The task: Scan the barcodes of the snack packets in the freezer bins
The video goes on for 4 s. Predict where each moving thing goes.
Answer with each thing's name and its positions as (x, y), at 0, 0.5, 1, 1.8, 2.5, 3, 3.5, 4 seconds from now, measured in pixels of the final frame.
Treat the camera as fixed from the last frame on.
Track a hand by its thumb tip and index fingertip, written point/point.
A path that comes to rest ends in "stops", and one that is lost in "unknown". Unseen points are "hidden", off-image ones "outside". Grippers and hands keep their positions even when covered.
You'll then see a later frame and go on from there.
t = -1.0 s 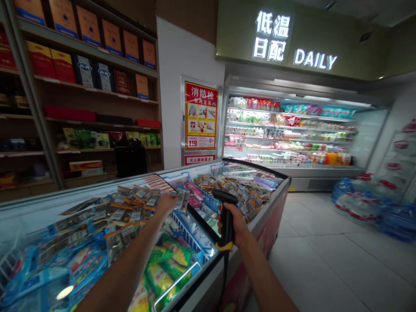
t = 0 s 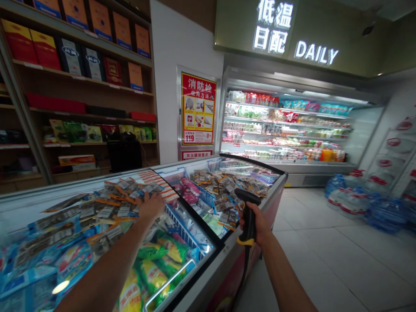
black and yellow barcode scanner: (248, 217) (260, 220) (257, 223) (233, 225) (223, 227) (227, 227) (231, 223) (240, 224)
clear snack packet with barcode label: hidden (225, 209) (218, 206) (200, 192) hidden hidden (168, 196) (161, 200)
left hand: (164, 199)/(163, 196) (230, 218)/(222, 200) (225, 214)/(219, 200) (200, 195)/(199, 190) unknown
right hand: (246, 203)/(243, 209) (258, 205)/(252, 210) (255, 207)/(251, 212) (231, 208)/(227, 213) (221, 210)/(217, 218) (225, 208)/(221, 214) (229, 206)/(226, 213) (238, 207)/(235, 213)

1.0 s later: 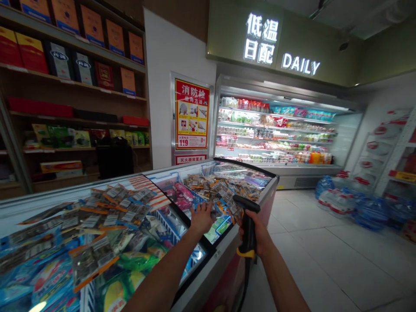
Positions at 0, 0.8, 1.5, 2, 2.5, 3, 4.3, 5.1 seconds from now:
black and yellow barcode scanner: (248, 225) (224, 229) (214, 231) (218, 230) (222, 226) (230, 227) (206, 229) (211, 224)
clear snack packet with barcode label: (211, 210) (193, 196) hidden hidden (160, 201) (152, 206) hidden hidden
left hand: (217, 218)/(212, 203) (192, 200)/(191, 195) unknown
right hand: (245, 209)/(242, 214) (222, 211)/(218, 217) (213, 214)/(208, 222) (217, 212)/(212, 218) (219, 210)/(217, 216) (229, 210)/(226, 216) (203, 211)/(200, 218) (208, 207)/(206, 212)

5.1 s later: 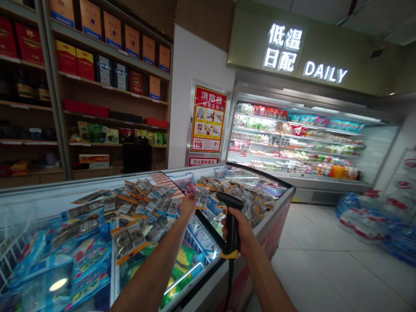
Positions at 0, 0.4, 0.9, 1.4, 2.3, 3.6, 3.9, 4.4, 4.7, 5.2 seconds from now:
black and yellow barcode scanner: (231, 224) (240, 227) (254, 228) (257, 230) (257, 230) (244, 231) stops
orange-edged snack packet: (202, 197) (170, 199) hidden hidden hidden hidden hidden hidden hidden hidden
orange-edged snack packet: hidden hidden hidden (219, 203) (218, 205) hidden (184, 199) (176, 200) hidden hidden
left hand: (195, 199)/(196, 198) (175, 201)/(175, 193) (171, 204)/(174, 200) (223, 205)/(216, 202) (218, 208)/(215, 203) unknown
right hand: (229, 207)/(226, 213) (239, 211)/(236, 216) (254, 212)/(250, 217) (256, 213)/(250, 219) (255, 213)/(250, 219) (242, 213)/(238, 219) stops

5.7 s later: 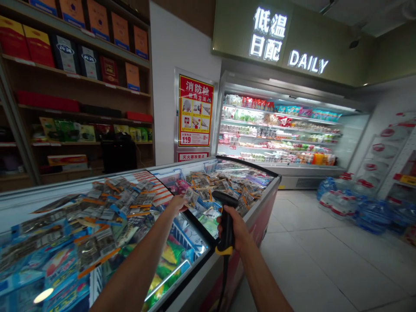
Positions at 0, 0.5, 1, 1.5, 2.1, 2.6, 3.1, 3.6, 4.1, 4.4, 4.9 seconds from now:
black and yellow barcode scanner: (226, 221) (224, 222) (221, 222) (233, 221) (228, 223) (228, 224) (223, 224) (215, 226) (222, 220) (227, 222) (233, 222)
orange-edged snack packet: (188, 200) (192, 193) (194, 195) (151, 196) hidden hidden hidden hidden hidden hidden hidden
orange-edged snack packet: hidden hidden hidden hidden hidden (206, 192) hidden hidden hidden (162, 198) hidden
left hand: (188, 201)/(189, 197) (189, 202)/(189, 195) (190, 203)/(191, 195) (153, 200)/(153, 201) (193, 196)/(193, 193) (207, 193)/(206, 190) unknown
right hand: (225, 205)/(221, 211) (223, 205)/(218, 211) (221, 204)/(216, 210) (233, 206)/(229, 212) (228, 210)/(225, 215) (229, 209)/(224, 214) (223, 208)/(218, 214) (213, 208)/(209, 214) (221, 205)/(217, 212) (225, 207)/(222, 213) (232, 207)/(229, 213)

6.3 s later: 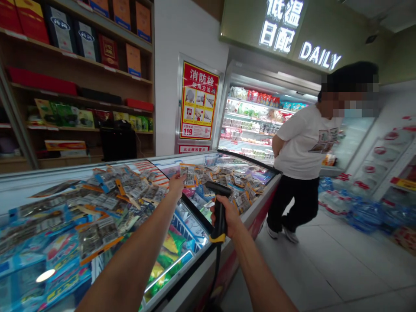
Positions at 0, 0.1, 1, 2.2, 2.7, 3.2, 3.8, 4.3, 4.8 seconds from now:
black and yellow barcode scanner: (219, 211) (220, 209) (234, 214) (233, 215) (227, 218) (231, 214) (237, 215) (237, 214) (236, 210)
orange-edged snack packet: hidden hidden hidden (203, 186) (200, 183) (197, 180) (169, 189) hidden hidden
left hand: (186, 175)/(185, 175) (184, 179)/(181, 178) (207, 191)/(202, 185) (201, 187)/(201, 186) unknown
right hand: (218, 195)/(214, 201) (219, 194)/(216, 200) (233, 200)/(230, 206) (232, 200)/(228, 205) (225, 201)/(221, 207) (230, 199)/(226, 204) (236, 200)/(232, 206) (237, 199)/(233, 205) (235, 196)/(232, 202)

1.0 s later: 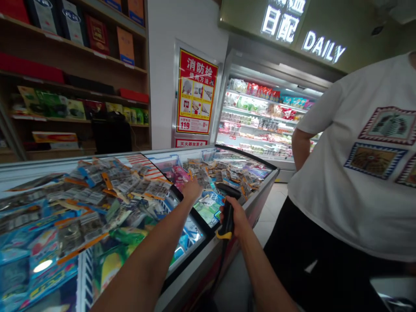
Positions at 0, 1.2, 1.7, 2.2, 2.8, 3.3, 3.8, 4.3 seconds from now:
black and yellow barcode scanner: (228, 211) (226, 211) (220, 215) (224, 211) (230, 212) (231, 210) (229, 206) (227, 207)
orange-edged snack packet: hidden (197, 182) (194, 178) (191, 174) (161, 184) hidden hidden hidden
right hand: (227, 196)/(224, 202) (226, 196)/(222, 201) (218, 197)/(214, 203) (224, 195)/(219, 200) (229, 196)/(226, 202) (231, 195)/(227, 201) (229, 192)/(226, 198) (226, 191)/(223, 196)

